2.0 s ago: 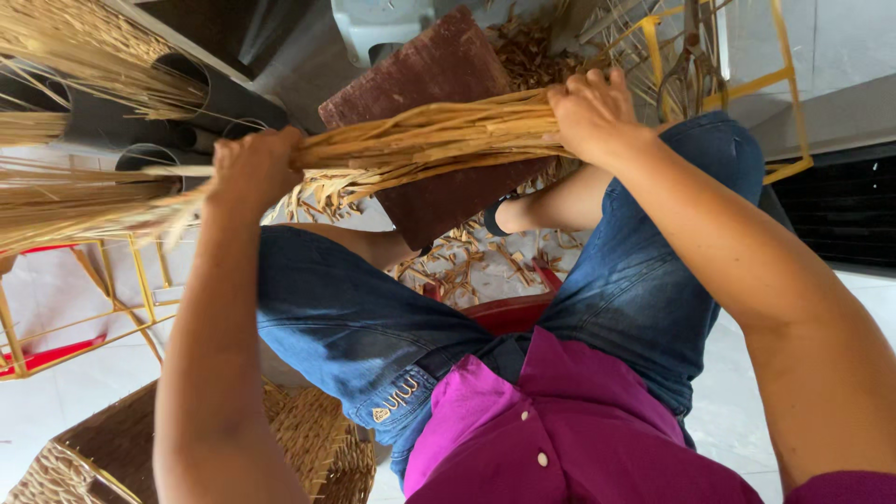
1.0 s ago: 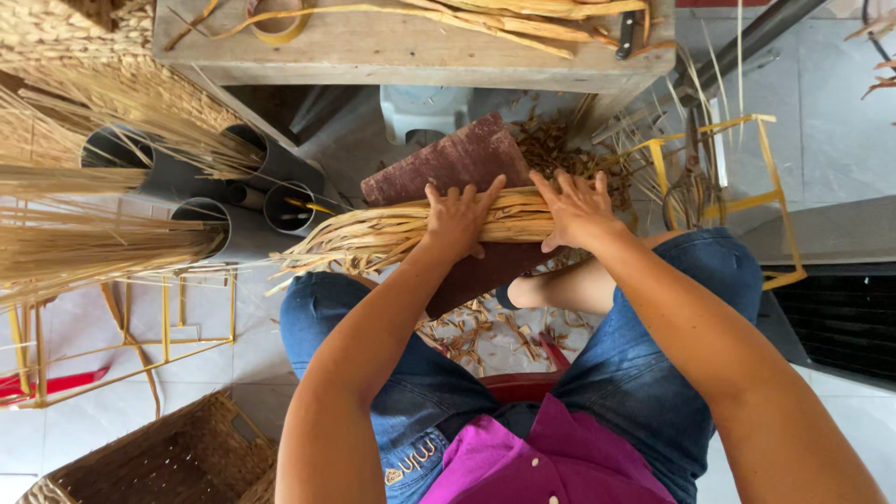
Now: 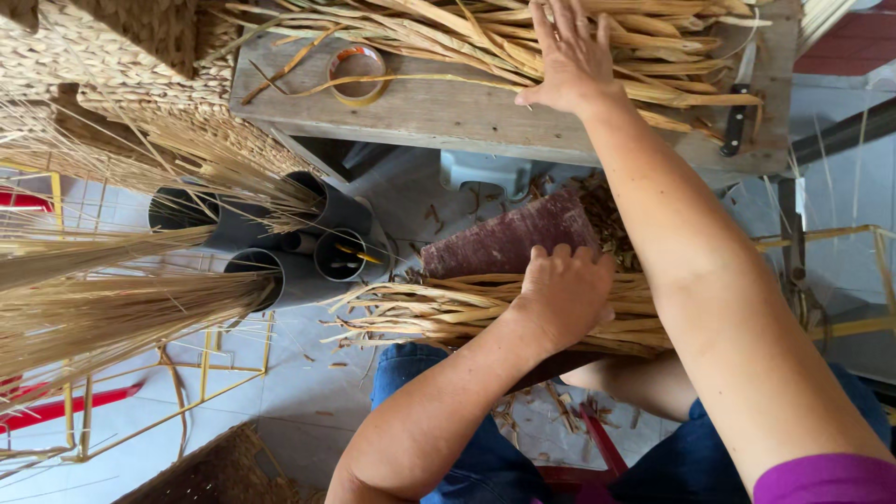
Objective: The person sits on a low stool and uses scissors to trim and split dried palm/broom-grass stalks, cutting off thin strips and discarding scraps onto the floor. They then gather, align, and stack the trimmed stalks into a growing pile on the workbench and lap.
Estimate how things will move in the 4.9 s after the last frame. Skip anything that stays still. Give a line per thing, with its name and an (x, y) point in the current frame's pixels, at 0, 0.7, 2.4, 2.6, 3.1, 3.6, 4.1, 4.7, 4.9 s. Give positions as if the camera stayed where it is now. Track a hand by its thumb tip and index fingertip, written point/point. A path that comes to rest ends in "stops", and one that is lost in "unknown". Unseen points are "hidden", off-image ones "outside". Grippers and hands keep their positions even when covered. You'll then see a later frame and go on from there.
bundle of dried stalks: (518, 42) (530, 39) hidden (540, 213) (610, 391) (606, 292) (754, 434) outside outside
left hand: (605, 318)/(593, 277) (611, 303)/(598, 260) (587, 156)/(565, 104) (474, 119)/(497, 69) (571, 193)/(568, 179) (610, 203)/(597, 161) (617, 359)/(608, 303) (627, 244)/(624, 201) (644, 274)/(647, 236)
right hand: (517, 107)/outside (551, 22)/outside unknown

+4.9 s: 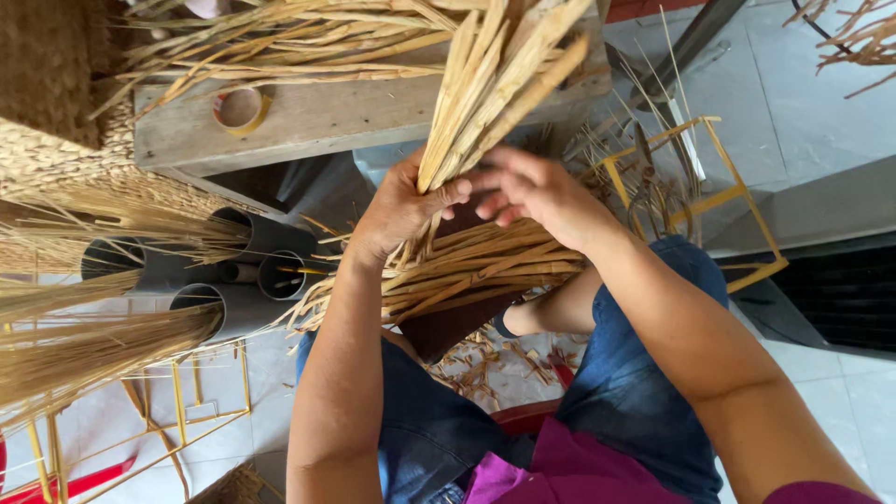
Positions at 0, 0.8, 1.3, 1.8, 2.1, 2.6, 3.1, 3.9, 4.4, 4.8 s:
bundle of dried stalks: (455, 133) (467, 158) (440, 136) (418, 125) (465, 145) (446, 130) (443, 131) (462, 143) (473, 157) (480, 167)
single dried stalk: hidden (607, 92) (581, 107) (570, 117) (603, 110) (584, 116) (543, 139) (527, 151) hidden hidden
left hand: (466, 187)/(466, 158) (481, 206)/(484, 182) (473, 186)/(469, 166) (459, 155)/(459, 126) (493, 183)/(486, 150) (474, 169)/(469, 138) (468, 171)/(468, 148) (487, 189)/(494, 167) (494, 211)/(499, 196) (491, 205)/(484, 172)
right hand: (507, 171)/(483, 151) (594, 101)/(571, 90) (590, 103)/(564, 103) (555, 123)/(539, 119) (531, 142)/(527, 125) (568, 118)/(543, 135) (518, 156)/(502, 166) (544, 155)/(523, 118) (544, 150)/(541, 137) (652, 101)/(629, 61)

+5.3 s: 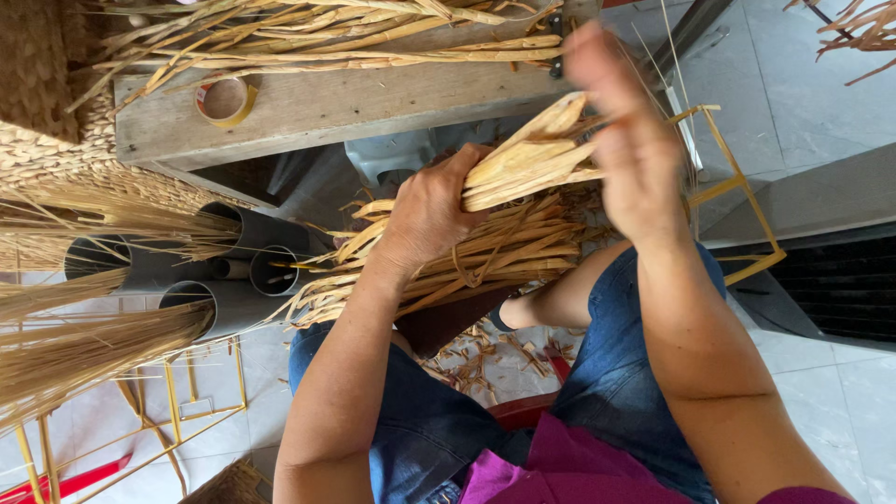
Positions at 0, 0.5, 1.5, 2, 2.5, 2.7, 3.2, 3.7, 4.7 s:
bundle of dried stalks: (483, 182) (481, 178) (482, 187) (478, 198) (414, 221) (425, 248) (431, 263) (416, 258) hidden
left hand: (482, 212)/(487, 152) (481, 207)/(490, 141) (489, 212)/(492, 164) (475, 222)/(477, 173) (333, 257)/(327, 235) (357, 286)/(356, 265) (482, 311)/(474, 221) (465, 247)/(464, 213) (482, 231)/(461, 192)
right hand: (607, 142)/(589, 62) (608, 159)/(575, 75) (501, 184)/(500, 99) unknown

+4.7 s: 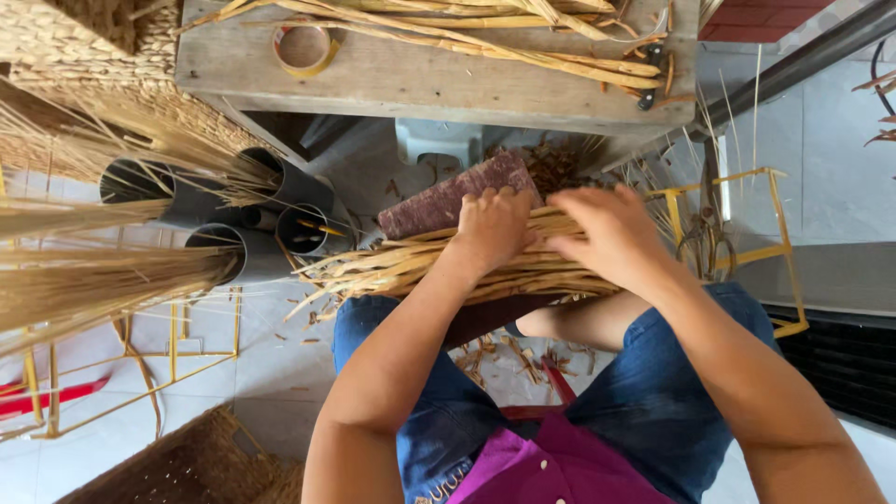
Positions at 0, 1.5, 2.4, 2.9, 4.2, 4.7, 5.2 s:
bundle of dried stalks: hidden hidden hidden hidden (534, 100) (512, 96) (506, 96)
left hand: (533, 245)/(522, 202) (542, 252)/(534, 199) (523, 182)/(507, 140) (465, 102)/(456, 82) (494, 156)/(464, 115) (520, 161)/(513, 122) (517, 148)/(510, 135)

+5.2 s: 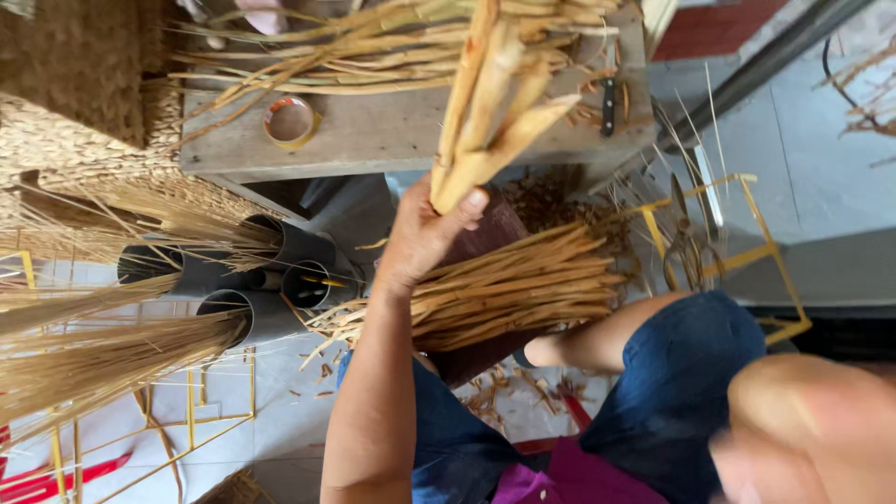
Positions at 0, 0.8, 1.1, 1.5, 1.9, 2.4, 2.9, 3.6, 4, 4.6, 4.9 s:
bundle of dried stalks: (469, 147) (553, 186) (543, 191) (559, 196) (555, 201) (545, 218) (538, 220) (556, 228) (527, 228) (532, 225) (529, 252)
left hand: (485, 191)/(479, 179) (557, 219)/(535, 167) (540, 221)/(536, 161) (533, 236)/(541, 162) (535, 240)/(537, 180) (533, 253)/(542, 198) (535, 253)/(533, 211) (577, 274)/(574, 202) (559, 266)/(562, 226) (540, 251)/(545, 200) (522, 267)/(530, 232)
right hand: (705, 441)/(716, 439) (673, 161)/(686, 148) (654, 181)/(659, 164) (595, 190)/(619, 170) (669, 156)/(687, 157) (725, 183)/(691, 113) (643, 256)/(677, 135) (623, 169)/(639, 168) (676, 247)/(644, 136) (586, 272)/(586, 199) (567, 262)/(571, 229)

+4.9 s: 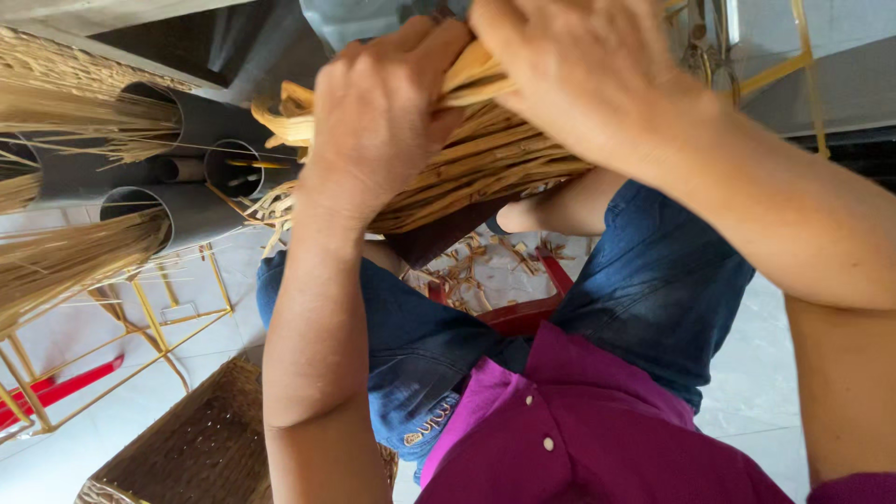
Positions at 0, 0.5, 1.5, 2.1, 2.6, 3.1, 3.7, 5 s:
bundle of dried stalks: (462, 77) (328, 150) (405, 153) hidden hidden hidden hidden hidden
left hand: (451, 102)/(454, 40) (262, 186)/(243, 176) (487, 178)/(478, 79) (495, 158)/(489, 72) (492, 144)/(480, 49) (493, 147)/(487, 52) (493, 130)/(475, 66) (471, 154)/(468, 80)
right hand: (519, 90)/(523, 34) (598, 117)/(606, 62) (532, 166)/(514, 80) outside outside outside outside outside

